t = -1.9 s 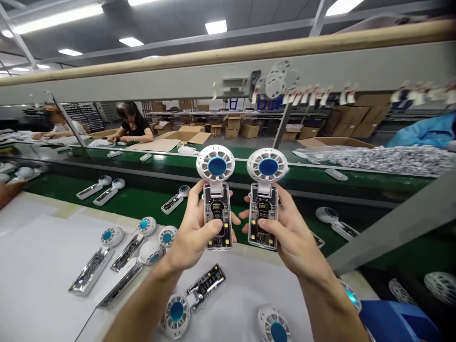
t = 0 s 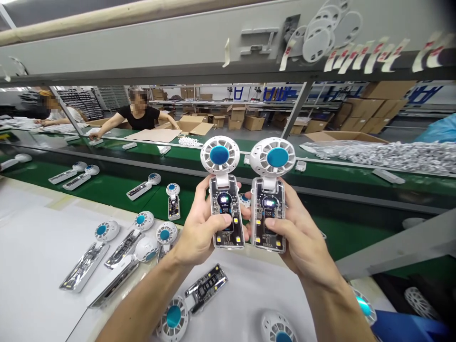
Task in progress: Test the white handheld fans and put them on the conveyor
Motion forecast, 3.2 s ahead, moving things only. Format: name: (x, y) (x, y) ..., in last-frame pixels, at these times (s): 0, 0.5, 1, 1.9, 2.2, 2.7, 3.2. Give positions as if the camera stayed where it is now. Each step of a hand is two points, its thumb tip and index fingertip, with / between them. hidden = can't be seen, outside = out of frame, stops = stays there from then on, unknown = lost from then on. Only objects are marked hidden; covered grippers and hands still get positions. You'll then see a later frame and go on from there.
white handheld fan: (224, 192) (139, 208) (170, 183) (107, 195) stops
white handheld fan: (270, 194) (319, 207) (393, 226) (144, 209) stops
white handheld fan: (245, 202) (245, 202) (245, 202) (215, 187) (210, 184) (216, 192) (221, 193)
white handheld fan: (352, 230) (352, 230) (352, 230) (251, 212) (260, 192) (277, 199) (269, 199)
left hand: (236, 214)/(221, 177) (165, 196)/(151, 199) (192, 179)/(186, 181) unknown

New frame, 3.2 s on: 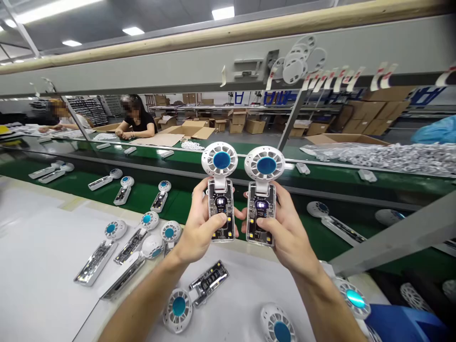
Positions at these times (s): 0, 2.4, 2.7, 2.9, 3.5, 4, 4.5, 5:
white handheld fan: (221, 191) (211, 194) (211, 197) (210, 199) (161, 194) stops
white handheld fan: (263, 196) hidden (317, 305) (339, 321) (331, 322) stops
white handheld fan: (195, 294) (195, 294) (195, 294) (195, 294) (209, 272) (172, 313) (211, 204) (224, 195)
white handheld fan: (333, 222) (333, 222) (333, 222) (333, 222) (333, 222) (233, 206) (279, 189) (285, 206)
left hand: (229, 211)/(215, 180) (223, 184)/(219, 183) unknown

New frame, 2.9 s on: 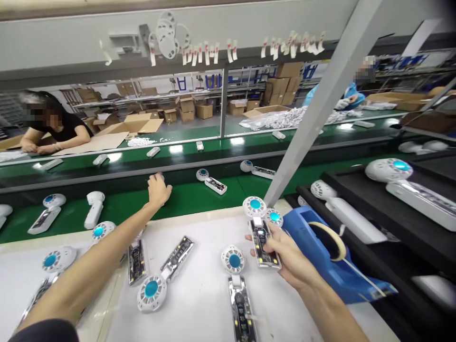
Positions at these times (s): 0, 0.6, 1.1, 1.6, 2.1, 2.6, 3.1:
white handheld fan: (159, 186) (82, 194) stops
white handheld fan: (165, 273) (170, 248) (140, 296) (126, 183) (144, 173) (155, 171) (156, 171)
white handheld fan: (212, 181) (212, 181) (180, 185) (179, 153) (180, 163) (185, 164) (189, 166)
left hand: (178, 182)/(174, 177) (177, 228)/(176, 215) (132, 305)/(150, 276) (149, 202)/(139, 177) (165, 190)/(151, 164) (172, 189)/(160, 165) (175, 188)/(155, 165)
right hand: (261, 245)/(253, 221) (219, 210)/(216, 197) (182, 187)/(185, 189) (197, 168)/(200, 155) (198, 180)/(204, 156) stops

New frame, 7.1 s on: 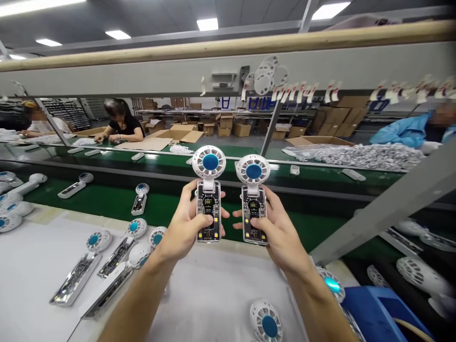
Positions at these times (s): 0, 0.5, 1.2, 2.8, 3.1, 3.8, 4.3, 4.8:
white handheld fan: (209, 193) (220, 197) (220, 198) hidden (210, 212) (169, 251) stops
white handheld fan: (254, 199) (258, 199) (257, 200) hidden (256, 228) (232, 269) stops
white handheld fan: (381, 228) (381, 228) (381, 228) (381, 228) (381, 228) (342, 261) (298, 298) hidden
white handheld fan: (158, 242) (158, 242) (158, 242) (158, 242) (158, 242) (149, 276) (176, 269) (204, 237)
left hand: (216, 215)/(205, 183) (226, 222)/(215, 185) (228, 224)/(216, 188) unknown

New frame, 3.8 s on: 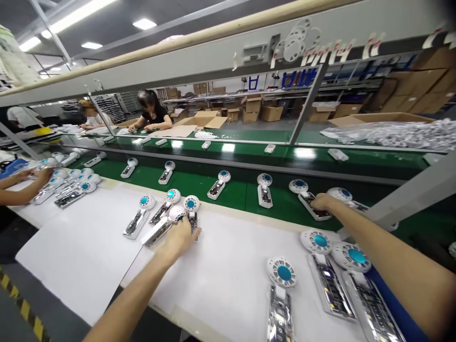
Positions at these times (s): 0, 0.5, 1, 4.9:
white handheld fan: (331, 181) (298, 190) (306, 141) (247, 181)
white handheld fan: (191, 216) (213, 203) (238, 166) (192, 196)
left hand: (196, 224)/(188, 222) (215, 216)/(211, 204) (241, 190)/(229, 165) (196, 185)/(220, 190)

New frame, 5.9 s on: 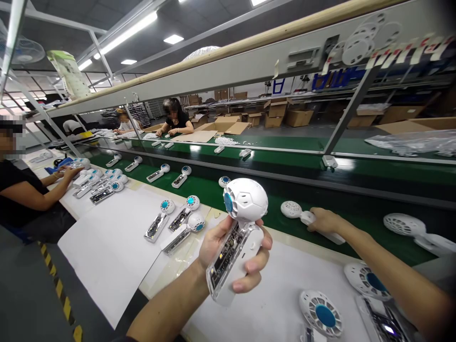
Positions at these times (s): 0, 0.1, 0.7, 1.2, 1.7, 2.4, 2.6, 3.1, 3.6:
white handheld fan: (239, 237) (241, 240) (234, 264) stops
white handheld fan: (225, 184) (225, 184) (225, 184) (216, 184) (225, 162) (295, 176) (293, 176) (292, 175) (289, 176)
white handheld fan: (311, 220) (310, 219) (362, 186) (420, 193) (397, 187) (344, 188) (336, 189) stops
left hand: (230, 213)/(257, 222) (233, 215)/(261, 225) (232, 249)/(228, 253) (223, 178)/(219, 180) (226, 168)/(225, 164) (284, 208)/(270, 173) (285, 207)/(272, 172) (289, 213)/(274, 173) (290, 206)/(277, 176)
right hand: (302, 212)/(308, 214) (302, 214)/(307, 213) (339, 189)/(323, 187) (388, 204)/(360, 193) (350, 211)/(344, 187) (325, 208)/(332, 179) (319, 209)/(328, 179) (321, 216)/(329, 178) (321, 211)/(325, 181)

